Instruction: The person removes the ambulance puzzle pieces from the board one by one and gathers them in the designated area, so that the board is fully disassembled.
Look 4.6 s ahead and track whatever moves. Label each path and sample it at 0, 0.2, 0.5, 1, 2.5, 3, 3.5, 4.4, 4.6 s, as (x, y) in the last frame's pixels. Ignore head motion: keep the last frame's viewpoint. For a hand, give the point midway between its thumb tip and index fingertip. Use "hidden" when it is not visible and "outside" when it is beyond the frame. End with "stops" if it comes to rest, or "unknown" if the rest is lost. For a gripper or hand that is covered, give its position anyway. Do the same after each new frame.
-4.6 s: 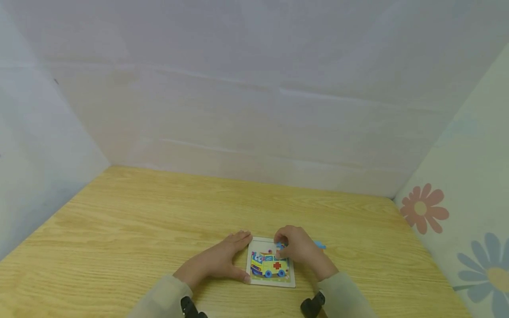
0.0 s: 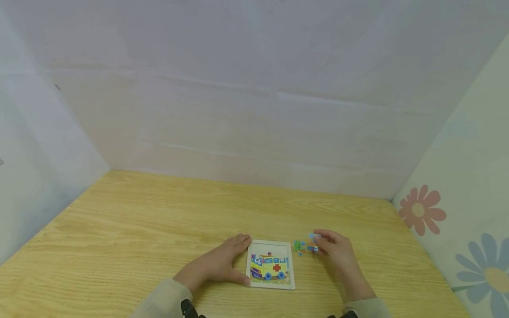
blue sky corner puzzle piece: (315, 242) (318, 242) (323, 242) (328, 244) (331, 249) (330, 249) (330, 250) (330, 250) hidden
right hand: (309, 235) (313, 234) (318, 235) (323, 238) (325, 244) (326, 245) (326, 243) (320, 231) (314, 231)

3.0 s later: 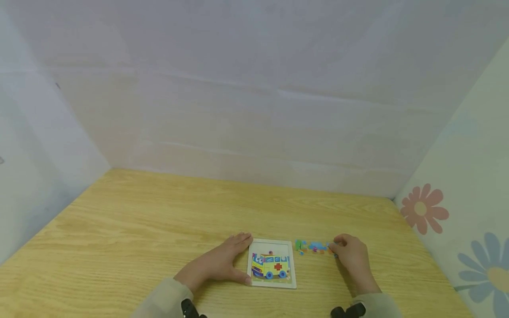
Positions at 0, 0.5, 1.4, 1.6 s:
right hand: (327, 244) (328, 242) (322, 230) (315, 230)

